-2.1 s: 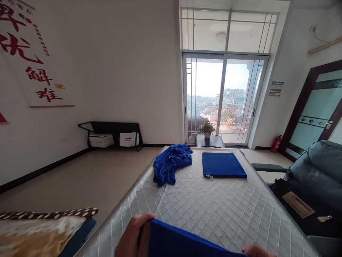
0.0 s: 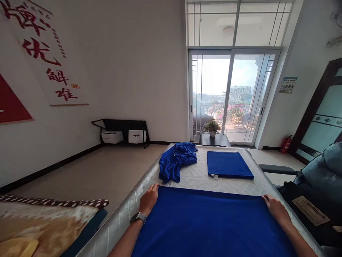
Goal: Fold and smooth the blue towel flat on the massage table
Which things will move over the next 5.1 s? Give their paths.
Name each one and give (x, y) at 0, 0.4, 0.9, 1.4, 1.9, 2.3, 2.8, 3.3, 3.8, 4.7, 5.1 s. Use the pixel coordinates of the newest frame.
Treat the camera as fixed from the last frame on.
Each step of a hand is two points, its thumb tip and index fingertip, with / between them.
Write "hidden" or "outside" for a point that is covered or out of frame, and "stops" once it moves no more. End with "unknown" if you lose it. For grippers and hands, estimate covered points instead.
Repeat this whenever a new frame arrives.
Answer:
left hand: (158, 187)/(159, 186) (157, 187)/(158, 186) (170, 195)/(171, 188) (167, 195)/(168, 186) (166, 194)/(167, 186) (159, 190)/(161, 185) (160, 191)/(163, 188) (164, 192)/(164, 188) (167, 194)/(165, 187) (163, 193)/(164, 186) (164, 192)/(164, 186)
right hand: (264, 198)/(261, 200) (260, 196)/(259, 193) (174, 209)/(177, 196) (214, 203)/(217, 193) (261, 204)/(263, 197) (227, 201)/(226, 193) (169, 205)/(173, 193) (208, 202)/(210, 192) (253, 205)/(255, 201) (166, 204)/(170, 193) (185, 201)/(188, 191)

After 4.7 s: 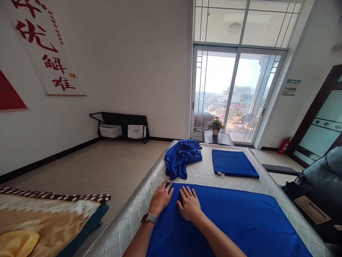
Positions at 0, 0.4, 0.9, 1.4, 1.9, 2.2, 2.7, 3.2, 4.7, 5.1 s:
left hand: (172, 189)/(171, 183) (172, 189)/(172, 182) (172, 189)/(171, 183) (169, 187)/(169, 182) (166, 185)/(168, 182) (166, 184)/(168, 183) (170, 188)/(169, 182) (173, 190)/(173, 182) stops
right hand: (177, 201)/(180, 190) (195, 198)/(196, 188) (256, 203)/(258, 194) (266, 203)/(269, 196) (253, 195)/(250, 192) (255, 194)/(251, 192) (178, 217)/(183, 201) (172, 230)/(181, 210) (197, 206)/(202, 194) (233, 205)/(236, 195)

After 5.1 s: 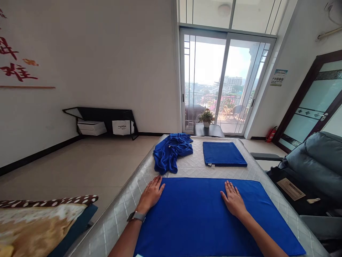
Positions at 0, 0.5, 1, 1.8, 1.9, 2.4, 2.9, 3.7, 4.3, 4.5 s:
right hand: (222, 193)/(226, 183) (250, 186)/(252, 181) (178, 192)/(180, 182) (245, 188)/(247, 181) (248, 188)/(250, 181) (252, 189)/(254, 182) (252, 188)/(254, 181) (252, 187)/(254, 181) (252, 187)/(253, 181) (235, 188)/(234, 182)

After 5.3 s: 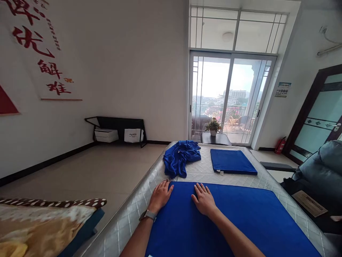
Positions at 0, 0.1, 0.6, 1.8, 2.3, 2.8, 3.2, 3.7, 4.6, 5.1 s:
right hand: (192, 195)/(195, 185) (200, 194)/(202, 185) (254, 195)/(256, 188) (253, 193)/(251, 188) (181, 197)/(183, 186) (225, 195)/(227, 186) (265, 196)/(269, 190) (266, 197)/(269, 191) (189, 218)/(188, 204) (199, 216)/(200, 201)

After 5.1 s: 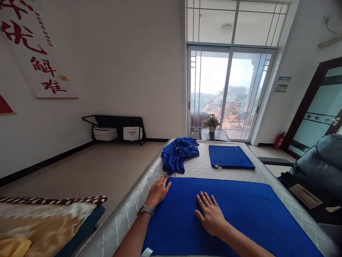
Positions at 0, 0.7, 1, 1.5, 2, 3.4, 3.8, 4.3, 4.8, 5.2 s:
right hand: (196, 210)/(197, 196) (275, 208)/(275, 198) (255, 207)/(255, 195) (201, 194)/(203, 184) (247, 190)/(249, 184) (203, 217)/(208, 201) (262, 217)/(265, 205) (272, 213)/(271, 205) (195, 201)/(197, 189) (197, 193)/(200, 183)

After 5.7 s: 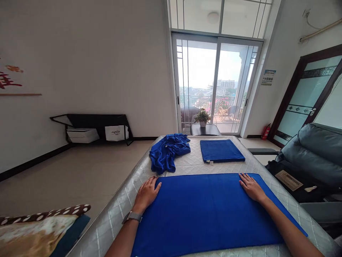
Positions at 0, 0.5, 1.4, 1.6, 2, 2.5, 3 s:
right hand: (240, 182)/(239, 175) (251, 180)/(251, 175) (181, 193)/(182, 183) (182, 192)/(182, 181) (220, 184)/(220, 175) (252, 180)/(254, 174) (251, 179)/(252, 172)

